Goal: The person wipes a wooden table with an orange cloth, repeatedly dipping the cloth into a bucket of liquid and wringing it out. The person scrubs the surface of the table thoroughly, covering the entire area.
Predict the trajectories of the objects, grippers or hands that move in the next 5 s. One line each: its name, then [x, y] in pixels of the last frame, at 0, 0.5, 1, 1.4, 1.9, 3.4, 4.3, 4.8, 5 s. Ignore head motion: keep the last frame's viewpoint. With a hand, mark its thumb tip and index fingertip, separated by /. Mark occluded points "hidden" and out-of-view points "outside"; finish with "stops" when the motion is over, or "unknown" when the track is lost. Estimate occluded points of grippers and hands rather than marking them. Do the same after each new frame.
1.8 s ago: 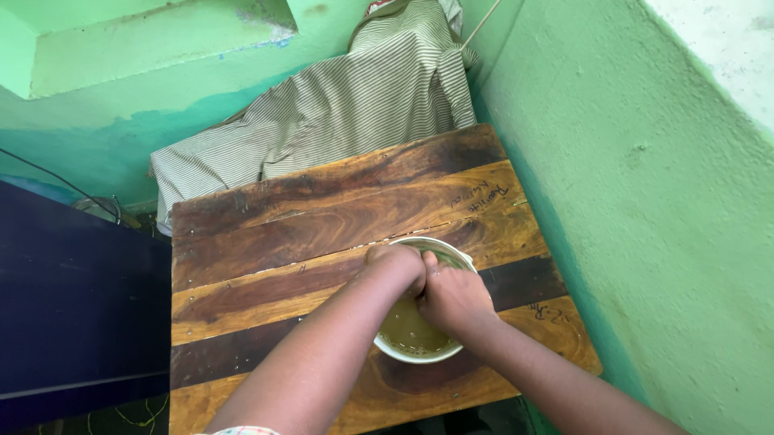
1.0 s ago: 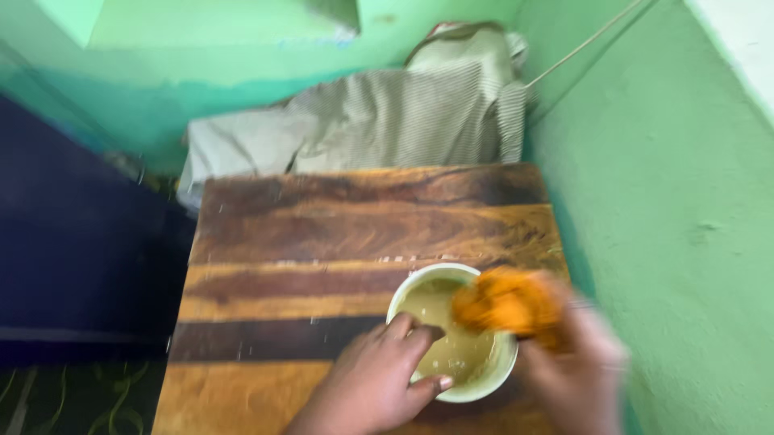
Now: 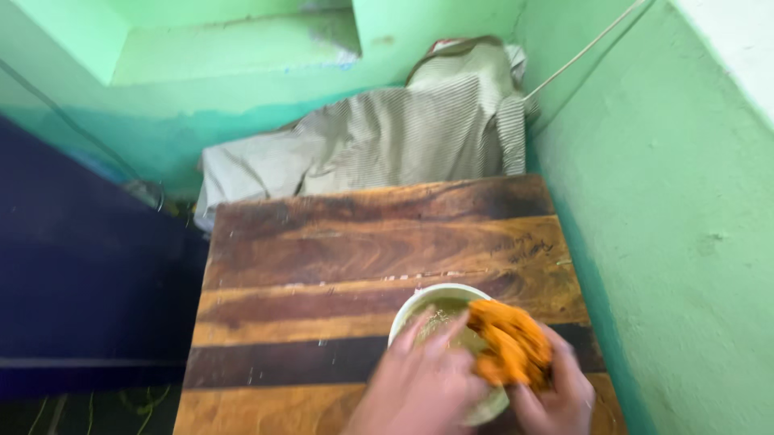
white plastic bucket with blue markings: [450, 350] [450, 350] [442, 344] [349, 303] [246, 260] [195, 192] stops
orange cloth: [510, 344] [540, 331] [459, 340] [353, 286] [238, 245] [413, 285] [501, 251] [405, 276] [496, 219]
left hand: [469, 387]/[486, 356] [476, 324]/[467, 281] [387, 333]/[392, 286] [296, 302]/[295, 260] [189, 263]/[185, 226] [230, 228]/[227, 214] [372, 237]/[361, 220] [367, 236]/[364, 218] [366, 234]/[364, 217]
right hand: [511, 368]/[538, 321] [529, 362]/[557, 327] [475, 357]/[483, 315] [375, 307]/[366, 268] [258, 255]/[243, 220] [420, 297]/[430, 262] [492, 264]/[521, 252] [406, 303]/[400, 295] [491, 240]/[502, 236]

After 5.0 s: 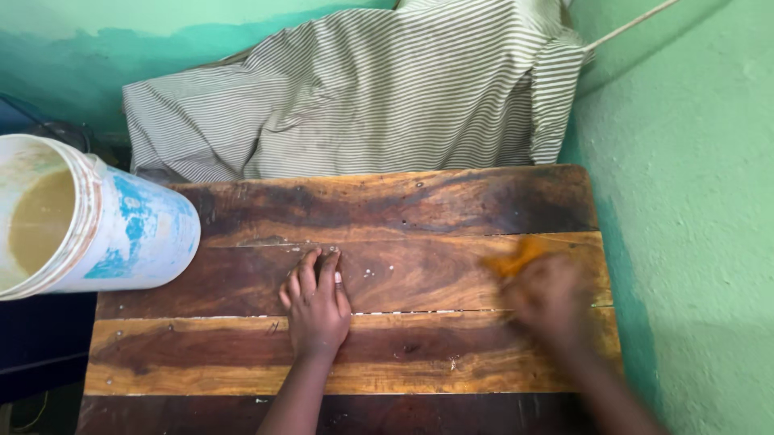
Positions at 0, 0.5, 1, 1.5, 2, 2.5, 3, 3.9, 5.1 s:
orange cloth: [518, 260] [453, 344] [528, 304] [548, 169] [476, 184] [581, 171] [383, 269] [280, 207] [398, 343]
left hand: [336, 278]/[334, 251] [336, 275]/[333, 250] [336, 276]/[333, 251] [338, 277]/[333, 252] [338, 277]/[332, 250] [341, 281]/[335, 251] [333, 282]/[325, 249] [243, 322]/[230, 306] [234, 316]/[225, 302]
right hand: [509, 291]/[525, 285] [446, 335]/[454, 328] [509, 324]/[528, 305] [514, 157]/[523, 153] [436, 177]/[446, 162] [574, 180]/[588, 186] [369, 296]/[372, 280] [226, 217]/[236, 208] [388, 374]/[389, 360]

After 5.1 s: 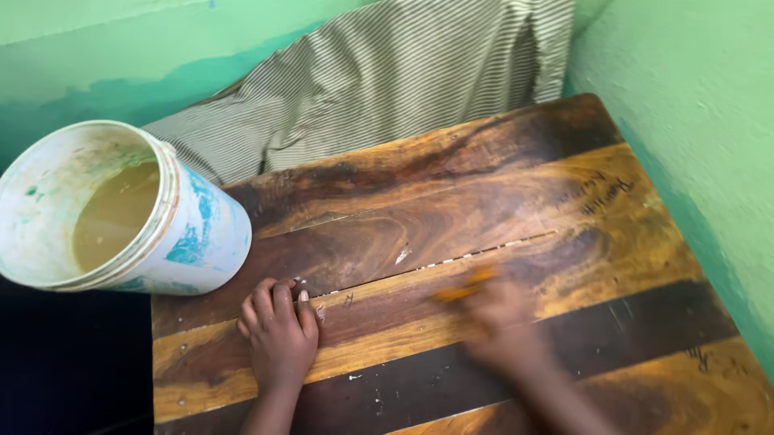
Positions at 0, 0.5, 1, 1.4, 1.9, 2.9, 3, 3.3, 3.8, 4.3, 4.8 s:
orange cloth: [472, 288] [445, 236] [592, 254] [393, 271] [528, 198] [618, 284] [591, 286] [448, 214] [581, 264] [348, 326] [369, 328]
left hand: [303, 296]/[289, 285] [300, 301]/[287, 292] [302, 297]/[289, 286] [303, 293]/[291, 283] [304, 309]/[292, 299] [305, 293]/[295, 280] [305, 293]/[294, 280] [304, 299]/[292, 288] [302, 296]/[291, 284] [309, 295]/[280, 269] [382, 333]/[375, 294]
right hand: [470, 320]/[467, 306] [411, 268]/[416, 253] [594, 246]/[602, 240] [379, 318]/[378, 290] [494, 208]/[510, 189] [610, 282]/[621, 267] [574, 296]/[583, 274] [412, 257]/[419, 232] [568, 257]/[576, 245] [387, 346]/[381, 306] [437, 331]/[450, 303]

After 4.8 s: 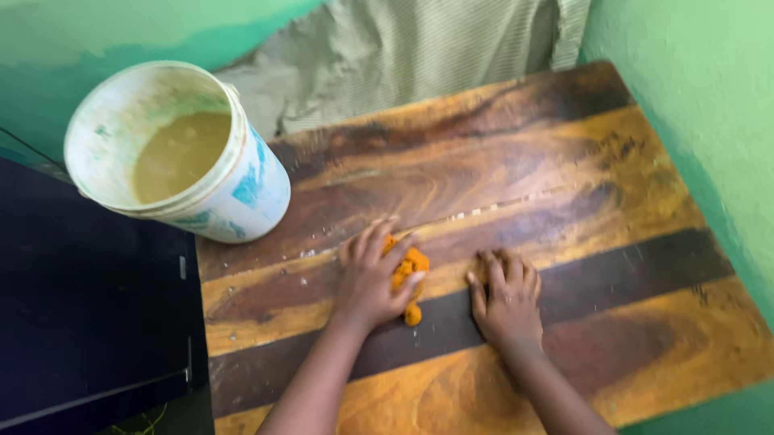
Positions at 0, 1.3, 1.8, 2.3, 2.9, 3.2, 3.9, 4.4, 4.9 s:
orange cloth: [408, 272] [252, 285] [414, 298] [530, 367] [696, 237] [696, 238] [716, 292] [703, 260] [627, 335]
left hand: [420, 276]/[413, 241] [287, 273]/[249, 254] [425, 311]/[415, 268] [512, 392]/[519, 361] [669, 239]/[671, 236] [676, 234]/[680, 225] [701, 313]/[709, 293] [696, 261]/[697, 251] [620, 356]/[630, 333]
right hand: [470, 276]/[483, 251] [474, 272]/[487, 246] [474, 279]/[488, 239] [561, 406]/[558, 368] [725, 241]/[706, 236] [725, 244]/[703, 232] [734, 315]/[725, 299] [722, 274]/[708, 257] [634, 368]/[630, 340]

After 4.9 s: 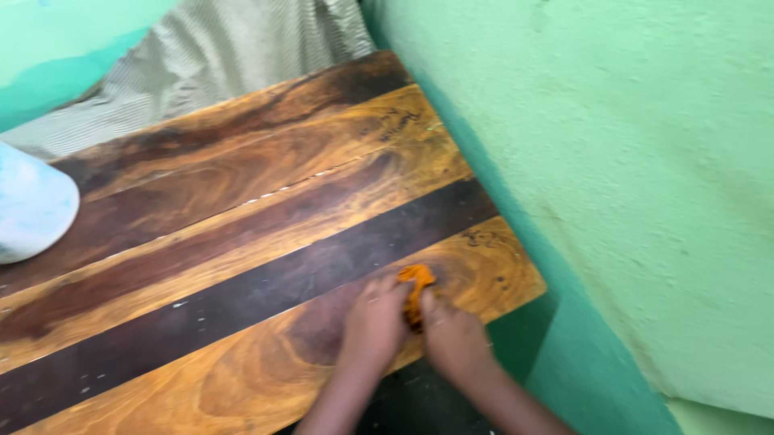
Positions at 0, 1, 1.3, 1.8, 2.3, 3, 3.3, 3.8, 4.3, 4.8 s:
orange cloth: [415, 291] [455, 254] [276, 287] [114, 430] [478, 272] [110, 412] outside [327, 224] [428, 161] [331, 237]
left hand: [395, 309]/[406, 287] [437, 264]/[440, 262] [249, 317]/[260, 289] outside/[102, 431] [491, 299]/[487, 298] outside/[91, 419] outside/[55, 431] [318, 244]/[318, 228] [425, 171]/[426, 167] [302, 283]/[306, 266]
right hand: [432, 324]/[429, 298] [462, 286]/[472, 270] [305, 318]/[310, 285] outside/[161, 405] [508, 317]/[517, 296] [161, 425]/[159, 393] outside/[117, 415] [351, 248]/[352, 232] [450, 187]/[456, 175] [361, 224]/[372, 213]

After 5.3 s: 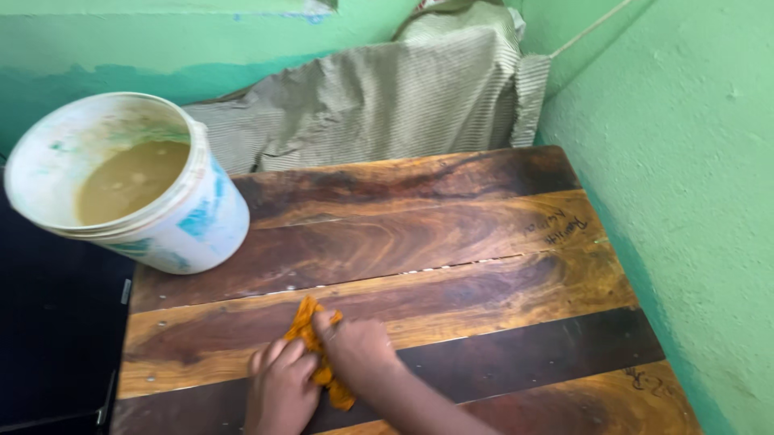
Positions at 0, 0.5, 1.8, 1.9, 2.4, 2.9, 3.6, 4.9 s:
orange cloth: [317, 347] [562, 271] [573, 286] [555, 252] [530, 243] [531, 156] [540, 170] [581, 298]
left hand: [312, 382]/[318, 363] [567, 318]/[558, 291] [439, 207]/[408, 188] [438, 205]/[409, 186] [435, 206]/[410, 190] [436, 204]/[411, 185] [437, 209]/[411, 189] [429, 207]/[404, 187]
right hand: [342, 339]/[338, 312] [577, 285]/[573, 247] [534, 276]/[544, 265] [526, 240]/[538, 229] [505, 247]/[515, 237] [513, 154]/[526, 144] [525, 167]/[535, 159] [525, 296]/[529, 282]

